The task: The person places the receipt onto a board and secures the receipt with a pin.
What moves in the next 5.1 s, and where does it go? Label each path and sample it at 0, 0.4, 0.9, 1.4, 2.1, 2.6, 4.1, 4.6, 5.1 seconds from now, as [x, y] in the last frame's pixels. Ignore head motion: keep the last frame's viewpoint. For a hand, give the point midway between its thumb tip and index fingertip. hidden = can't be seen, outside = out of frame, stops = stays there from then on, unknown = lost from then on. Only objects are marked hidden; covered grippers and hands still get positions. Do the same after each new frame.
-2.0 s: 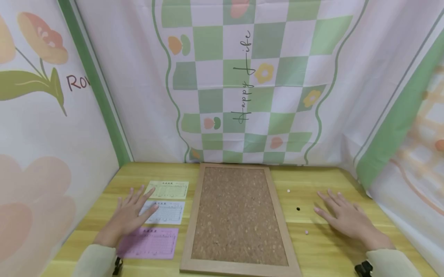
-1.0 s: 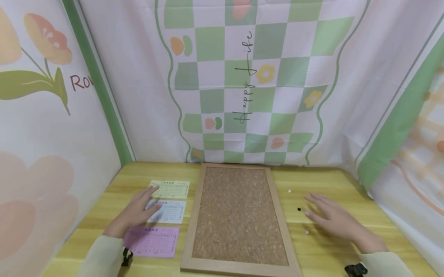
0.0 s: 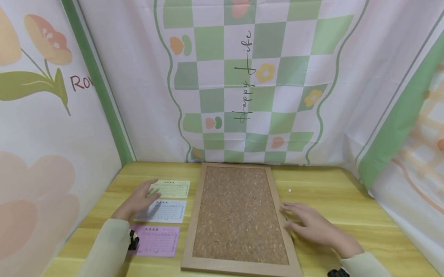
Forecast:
left hand: [168, 186] [167, 184] [165, 183] [163, 184] [165, 185] [164, 187] [160, 185] [157, 183] [157, 180]

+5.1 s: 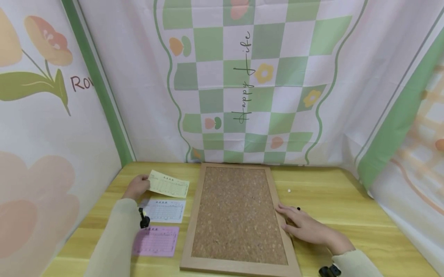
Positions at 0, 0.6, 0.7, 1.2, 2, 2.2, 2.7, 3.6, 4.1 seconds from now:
yellow paper receipt: [169, 185] [169, 182] [169, 181] [169, 179] [177, 176] [178, 176] [183, 175] [197, 173] [207, 173]
left hand: [157, 180] [156, 177] [156, 177] [157, 176] [165, 174] [167, 173] [173, 172] [187, 170] [197, 169]
right hand: [287, 215] [287, 215] [287, 215] [287, 215] [286, 215] [286, 215] [285, 207] [273, 191] [262, 184]

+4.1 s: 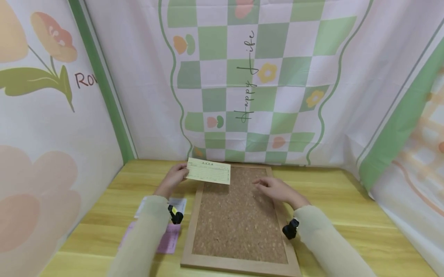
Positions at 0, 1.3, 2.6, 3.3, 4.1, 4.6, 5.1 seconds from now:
yellow paper receipt: [208, 172] [226, 173] [236, 177] [237, 182] stops
left hand: [199, 168] [217, 168] [224, 172] [227, 178] [226, 181] stops
right hand: [264, 183] [256, 177] [266, 182] [269, 185] [269, 187] stops

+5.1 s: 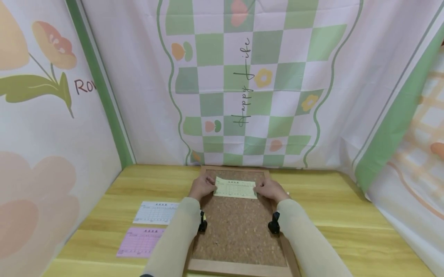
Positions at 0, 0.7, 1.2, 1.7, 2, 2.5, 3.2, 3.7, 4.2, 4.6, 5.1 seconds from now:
white push pin: [288, 193] [288, 193] [288, 193] [288, 193] [288, 193] [288, 193] [288, 193] [288, 194] [288, 193] [286, 192] [281, 188]
right hand: [268, 191] [268, 190] [268, 190] [268, 190] [272, 187] [288, 183] [298, 192] [298, 194] [299, 194] [296, 192] [292, 186]

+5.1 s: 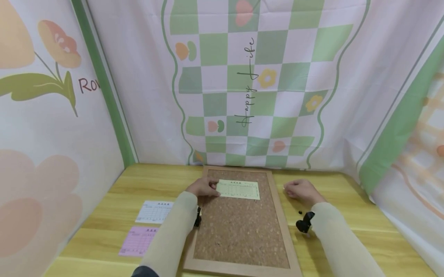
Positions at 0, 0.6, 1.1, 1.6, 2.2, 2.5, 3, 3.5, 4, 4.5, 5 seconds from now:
white push pin: [284, 189] [272, 184] [260, 181] [249, 181] [237, 180] stops
right hand: [295, 187] [283, 184] [271, 181] [259, 180] [248, 179] [246, 180] [245, 180] [246, 181] stops

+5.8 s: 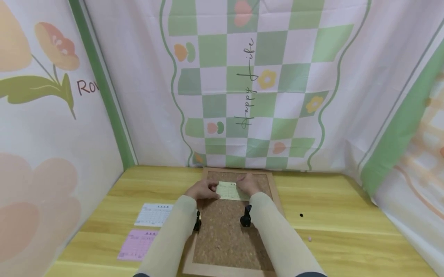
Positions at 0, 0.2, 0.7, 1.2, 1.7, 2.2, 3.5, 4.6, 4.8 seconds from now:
left hand: [228, 189] [228, 189] [228, 189] [228, 189] [229, 190] [228, 192] [201, 192] [165, 207] [160, 209]
right hand: [248, 184] [248, 183] [246, 183] [247, 183] [254, 185] [261, 189] [285, 207] stops

